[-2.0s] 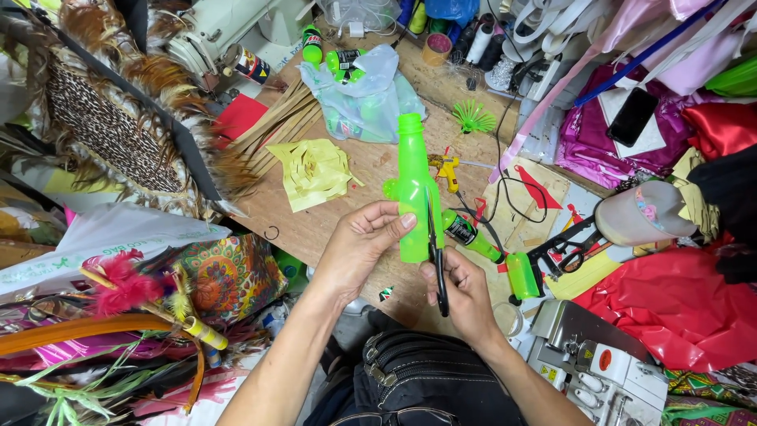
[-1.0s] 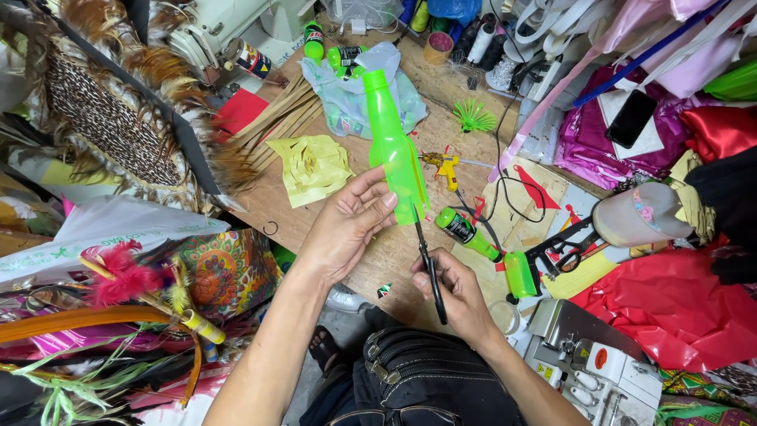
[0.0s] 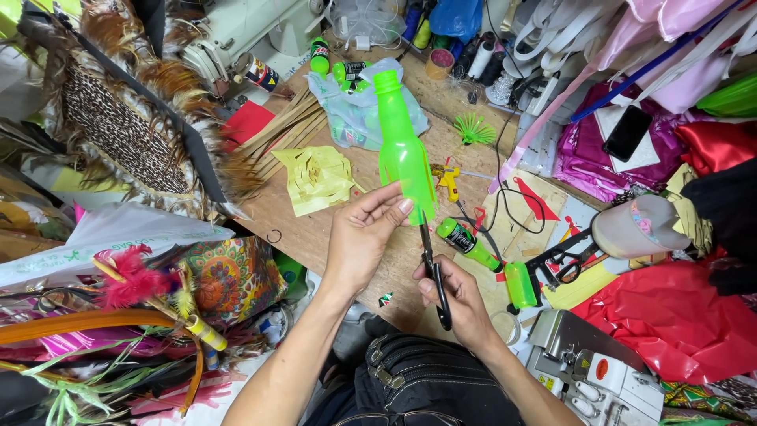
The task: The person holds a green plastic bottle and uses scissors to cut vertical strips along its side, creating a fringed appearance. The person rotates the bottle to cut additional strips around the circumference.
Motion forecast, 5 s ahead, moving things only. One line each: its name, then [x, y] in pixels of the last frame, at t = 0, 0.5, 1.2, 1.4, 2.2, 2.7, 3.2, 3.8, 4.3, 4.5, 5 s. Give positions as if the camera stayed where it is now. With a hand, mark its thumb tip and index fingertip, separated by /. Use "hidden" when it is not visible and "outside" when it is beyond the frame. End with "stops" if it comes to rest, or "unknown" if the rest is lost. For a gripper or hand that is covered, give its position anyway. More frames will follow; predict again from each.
green plastic bottle with fringed end: [402, 149] [406, 153] [406, 158] [405, 159] [403, 161] [407, 164] [415, 172] [404, 192] [401, 203] stops
left hand: [408, 207]/[404, 185] [409, 206]/[407, 190] [409, 210]/[404, 192] [408, 211]/[404, 193] [405, 209]/[402, 194] [409, 214]/[405, 207] [416, 221]/[413, 215] [349, 160]/[386, 156] [374, 172]/[406, 169] [372, 172]/[403, 168] [371, 172]/[399, 166]
right hand: [420, 281]/[414, 277] [418, 283]/[414, 277] [417, 285]/[412, 280] [416, 285]/[412, 280] [415, 286]/[412, 282] [417, 282]/[414, 283] [420, 277]/[415, 278] [422, 286]/[415, 292] [417, 288]/[413, 290] stops

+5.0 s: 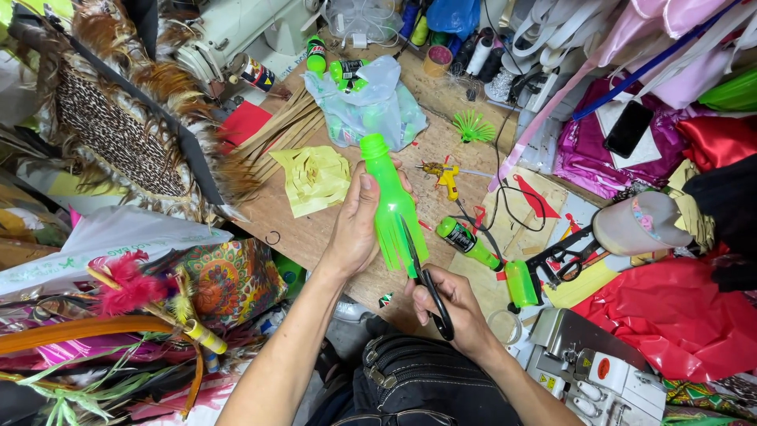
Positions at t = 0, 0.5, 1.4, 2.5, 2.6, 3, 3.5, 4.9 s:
green plastic bottle with fringed end: [394, 204] [393, 210] [356, 166] [367, 166] stops
left hand: [368, 175]/[396, 168] [372, 185]/[399, 174] [319, 136]/[351, 115] [335, 132]/[361, 114] [335, 133]/[361, 114] [337, 132]/[363, 112] [337, 135]/[362, 113] [337, 138]/[357, 106]

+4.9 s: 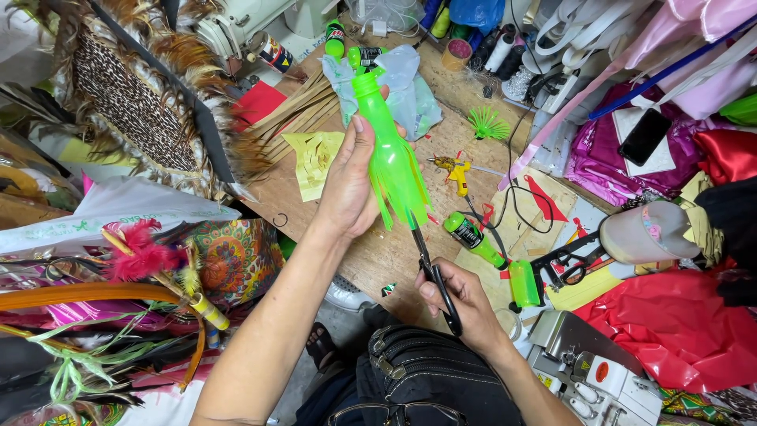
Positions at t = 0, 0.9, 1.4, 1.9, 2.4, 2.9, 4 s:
green plastic bottle with fringed end: [389, 153] [391, 153] [391, 153] [391, 153] [394, 155] [398, 161] [414, 176]
left hand: [361, 120]/[382, 90] [362, 120]/[384, 90] [364, 121]/[386, 92] [365, 121]/[385, 90] [368, 123]/[390, 94] [373, 131]/[396, 103] [395, 150]/[415, 122]

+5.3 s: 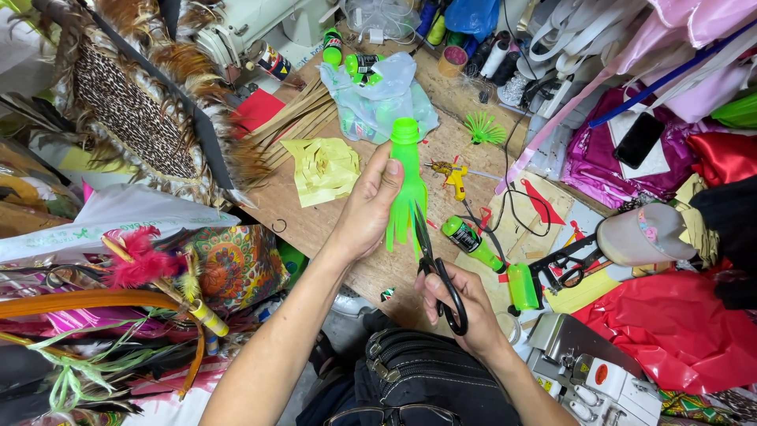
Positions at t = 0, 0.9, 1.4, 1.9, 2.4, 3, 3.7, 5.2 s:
green plastic bottle with fringed end: [407, 187] [408, 183] [373, 144] [382, 152] [385, 157] stops
black-handled scissors: [431, 262] [429, 262] [423, 276] stops
left hand: [397, 162]/[414, 138] [393, 157]/[408, 135] [341, 110]/[374, 89] [357, 119]/[383, 98] [362, 123]/[389, 103] [367, 129]/[389, 104] [366, 130]/[392, 102] [364, 130]/[385, 102]
right hand: [429, 280]/[417, 289] [418, 276]/[415, 286] [416, 297]/[419, 302] [423, 296]/[417, 296] [421, 294]/[417, 295] [422, 297]/[417, 295] [415, 296]/[416, 295] [417, 293]/[414, 294]

